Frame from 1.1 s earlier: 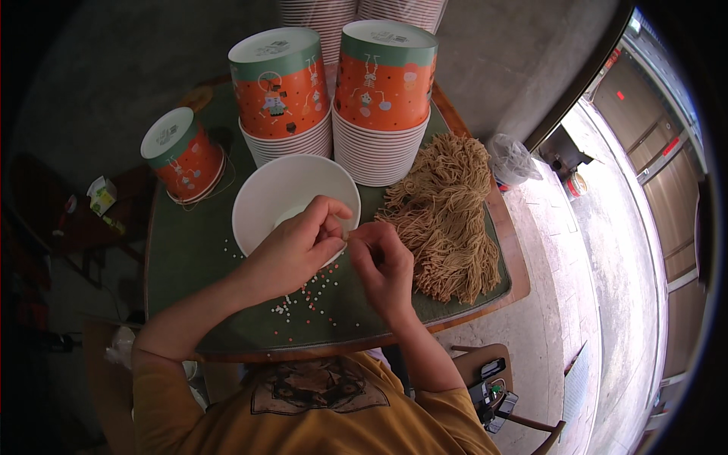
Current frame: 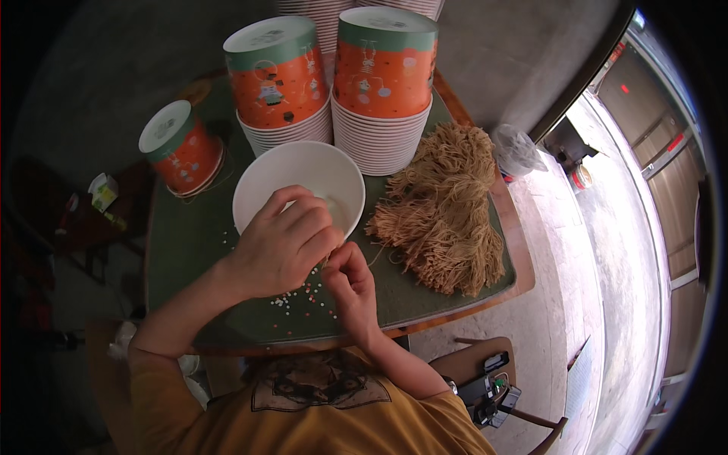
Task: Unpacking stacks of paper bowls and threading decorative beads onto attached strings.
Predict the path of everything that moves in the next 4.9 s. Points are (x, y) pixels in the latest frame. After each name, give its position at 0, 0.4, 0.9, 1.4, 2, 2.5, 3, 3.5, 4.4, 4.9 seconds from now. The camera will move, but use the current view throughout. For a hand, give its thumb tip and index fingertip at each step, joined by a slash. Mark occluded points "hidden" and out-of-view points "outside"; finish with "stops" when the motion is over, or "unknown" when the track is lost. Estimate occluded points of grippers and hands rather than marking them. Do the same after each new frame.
orange paper bucket with white interior: (299, 197) (302, 206) (303, 206) (306, 195) (301, 195) (298, 198) (241, 233) (231, 235) (231, 235) (223, 221)
tan twine string: (326, 262) (311, 286) (308, 311) (296, 308) (291, 307) (337, 305) (285, 243) (247, 242) (251, 246) (252, 208)
left hand: (321, 246)/(328, 234) (272, 272)/(267, 261) (310, 284)/(319, 285) (288, 252)/(297, 254) (280, 253)/(290, 255) (350, 287)/(350, 247) (201, 212)/(192, 226) (314, 326)/(304, 309) (247, 292)/(244, 273) (231, 254)/(238, 241)
right hand: (325, 271)/(331, 272) (306, 302)/(294, 301) (307, 335)/(297, 331) (305, 335)/(295, 328) (303, 339)/(294, 332) (377, 347)/(373, 325) (390, 239)/(374, 235) (323, 232)/(304, 226) (317, 291)/(313, 286) (285, 280)/(281, 272)

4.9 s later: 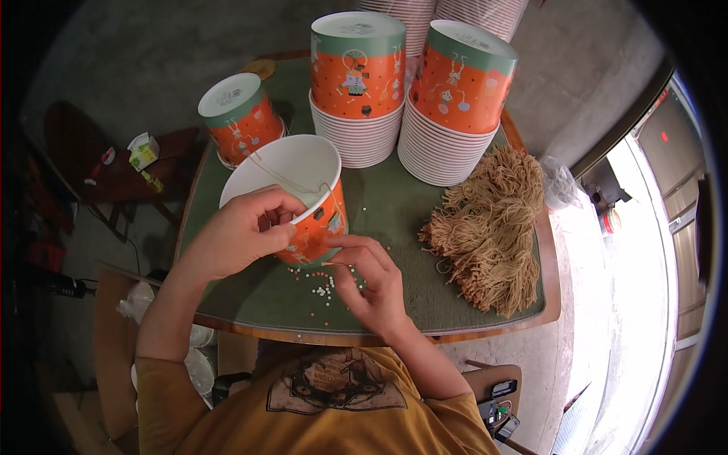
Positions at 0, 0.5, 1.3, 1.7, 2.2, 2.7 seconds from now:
tan twine string: (318, 191) (319, 203) (324, 198) (327, 201) (334, 205) (338, 211)
left hand: (290, 233)/(300, 222) (297, 238)/(303, 229) (305, 242)/(309, 228) (307, 246)/(314, 223) (315, 239)/(328, 224) (317, 216)/(315, 218)
right hand: (338, 269)/(338, 260) (331, 270)/(334, 262) (337, 252)/(344, 253) (340, 244)/(343, 243) (331, 242)/(343, 247) (358, 236)/(361, 232)

